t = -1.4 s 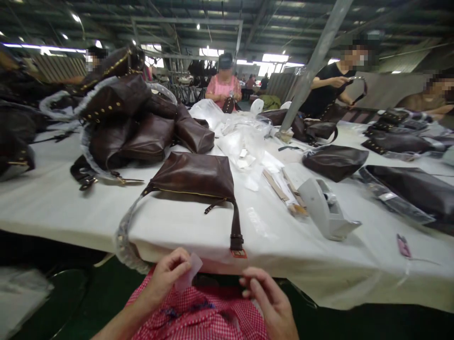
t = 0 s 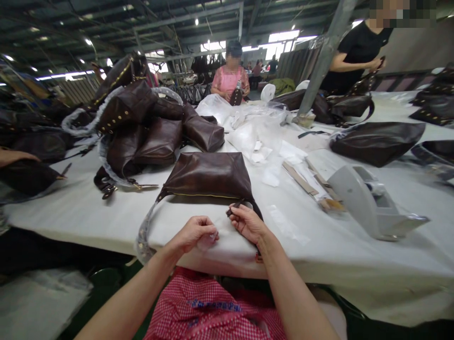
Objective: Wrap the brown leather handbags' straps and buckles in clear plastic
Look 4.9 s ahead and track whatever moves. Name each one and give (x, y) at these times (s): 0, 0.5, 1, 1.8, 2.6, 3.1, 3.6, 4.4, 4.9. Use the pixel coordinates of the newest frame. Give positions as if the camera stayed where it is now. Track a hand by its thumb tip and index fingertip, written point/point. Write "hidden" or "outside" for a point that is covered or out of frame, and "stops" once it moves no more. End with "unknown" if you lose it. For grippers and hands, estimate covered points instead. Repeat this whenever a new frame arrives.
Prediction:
small clear plastic piece: (206, 241) (211, 240) (213, 235) (216, 228) (228, 223) (231, 219) (236, 214) (237, 212) (240, 212)
left hand: (219, 229)/(212, 232) (223, 228)/(217, 231) (226, 222)/(218, 224) (229, 216)/(228, 220) (240, 207)/(237, 211) (239, 203)/(235, 205) unknown
right hand: (230, 209)/(232, 207) (230, 209)/(232, 207) (230, 210)/(232, 209) (227, 212)/(230, 210) (236, 200)/(239, 206) (241, 196)/(244, 203) (243, 199)/(245, 204) (245, 200)/(245, 198) (246, 196)/(246, 203)

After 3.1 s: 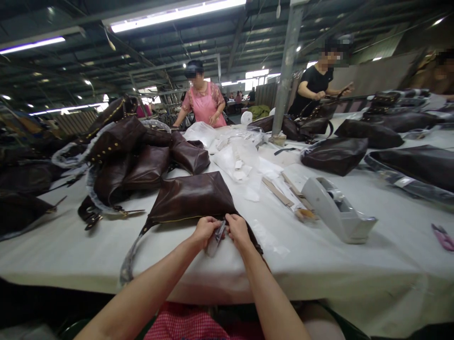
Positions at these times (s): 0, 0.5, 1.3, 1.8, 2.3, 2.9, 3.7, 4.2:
small clear plastic piece: (216, 238) (220, 233) (222, 231) (224, 231) (225, 225) stops
right hand: (225, 214)/(227, 221) (226, 217)/(228, 222) (228, 218)/(229, 216) (229, 214)/(229, 221) (229, 217)/(229, 224) (229, 215)/(230, 221) (230, 223)/(226, 222) (229, 222)/(226, 222)

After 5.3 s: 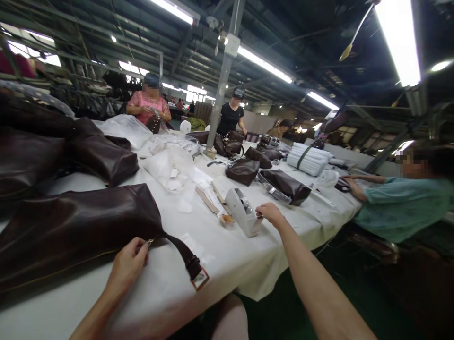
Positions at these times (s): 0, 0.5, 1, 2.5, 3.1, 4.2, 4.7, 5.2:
brown leather handbag: (82, 231) (83, 230) (85, 232) (85, 234) (83, 237) (83, 240) stops
small clear plastic piece: (150, 243) (151, 243) (148, 249) (144, 257) (138, 264) (143, 268) (142, 267) (113, 289)
strip of clear tape: hidden (261, 211) (265, 250) (149, 253) (143, 259) hidden hidden hidden
left hand: (149, 244)/(147, 253) (149, 243)/(148, 251) (145, 249)/(148, 251) (144, 253)/(143, 261) (142, 264)/(136, 259) (141, 268)/(144, 268) (142, 266)/(141, 265) (63, 283)/(73, 270)
right hand: (256, 207)/(257, 210) (262, 212)/(267, 216) (254, 236)/(265, 243) (150, 258)/(148, 258) (144, 260)/(150, 262) (143, 267)/(148, 268) (143, 261)/(151, 264) (153, 272)/(159, 266)

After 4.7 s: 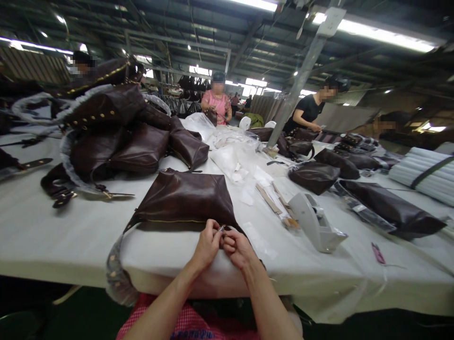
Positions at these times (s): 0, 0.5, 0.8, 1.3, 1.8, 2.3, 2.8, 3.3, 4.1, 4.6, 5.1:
small clear plastic piece: (223, 231) (209, 236) stops
clear plastic sheet: hidden hidden hidden hidden hidden hidden hidden hidden (249, 189) (252, 197) (273, 256)
left hand: (220, 232)/(219, 230) (182, 222)/(184, 217) (153, 224)/(156, 205) (130, 247)/(126, 223) (180, 214)/(194, 200) (236, 267)/(231, 264) (251, 293)/(245, 280) (232, 291)/(233, 278) (250, 202)/(253, 194) (250, 198)/(250, 201) (268, 274)/(264, 280)
right hand: (220, 228)/(226, 233) (232, 238)/(232, 237) (245, 235)/(246, 226) (237, 243)/(232, 231) (237, 232)/(236, 236) (241, 255)/(236, 243) (228, 268)/(233, 241) (229, 273)/(229, 256) (275, 232)/(269, 232) (281, 234)/(274, 234) (295, 242)/(265, 244)

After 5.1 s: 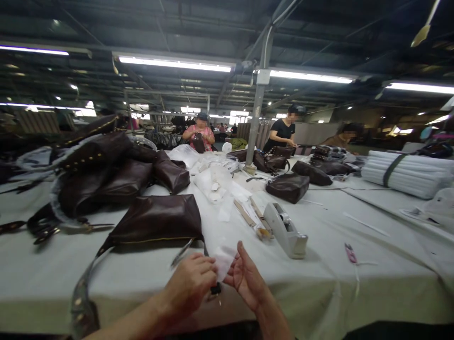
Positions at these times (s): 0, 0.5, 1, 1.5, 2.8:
clear plastic sheet: (223, 262) outside outside outside (158, 336)
left hand: (217, 278)/(218, 288) (156, 318)/(165, 336) (163, 318)/(163, 329) (162, 319)/(159, 331) (163, 332)/(156, 339)
right hand: (237, 245)/(221, 253) outside (191, 310)/(194, 312) (205, 288)/(215, 272) (178, 295)/(187, 281)

